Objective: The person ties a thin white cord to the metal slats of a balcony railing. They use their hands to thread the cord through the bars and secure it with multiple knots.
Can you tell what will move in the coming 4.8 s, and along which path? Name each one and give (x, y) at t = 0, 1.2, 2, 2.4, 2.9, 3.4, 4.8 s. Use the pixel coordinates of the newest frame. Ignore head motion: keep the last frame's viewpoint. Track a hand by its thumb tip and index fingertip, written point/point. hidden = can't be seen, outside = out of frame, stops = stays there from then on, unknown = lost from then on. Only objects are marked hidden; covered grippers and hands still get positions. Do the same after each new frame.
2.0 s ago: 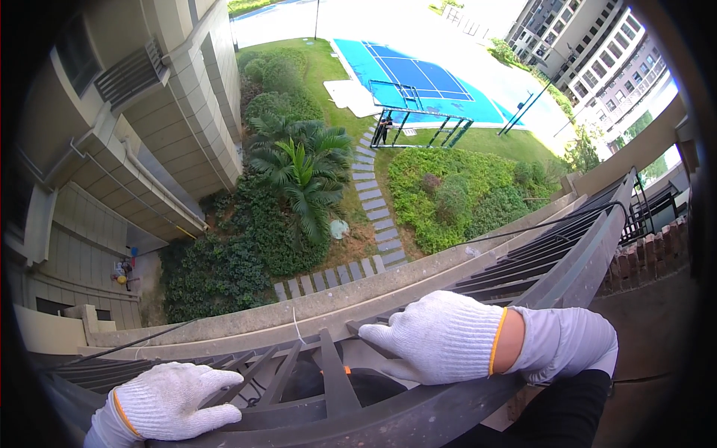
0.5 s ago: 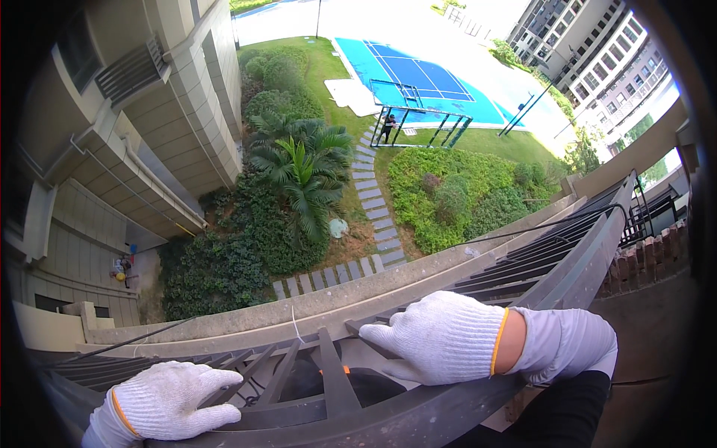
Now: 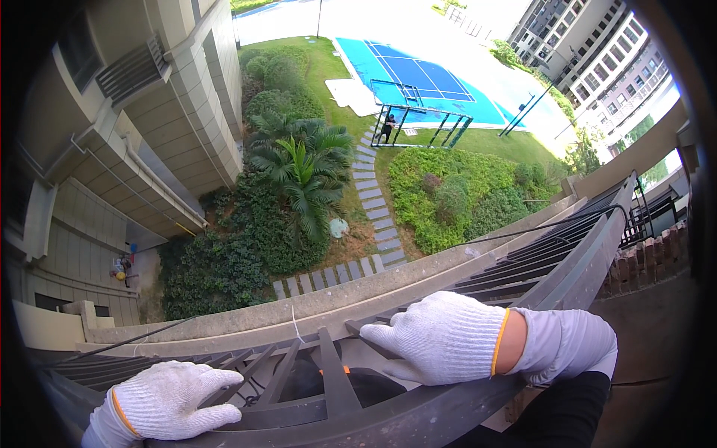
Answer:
right hand: (384, 365)/(383, 333) (385, 365)/(377, 330) (383, 367)/(375, 332) (388, 367)/(370, 328) stops

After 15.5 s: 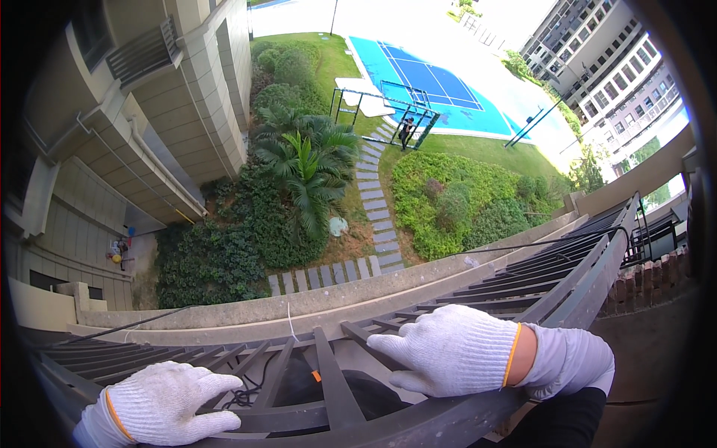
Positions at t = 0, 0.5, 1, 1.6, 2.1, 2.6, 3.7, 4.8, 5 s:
right hand: (391, 377)/(388, 346) (395, 378)/(386, 342) (392, 377)/(387, 344) (391, 376)/(386, 344) (397, 381)/(381, 339) (396, 381)/(381, 339) (397, 379)/(383, 340) (393, 390)/(380, 356) (395, 390)/(375, 355)

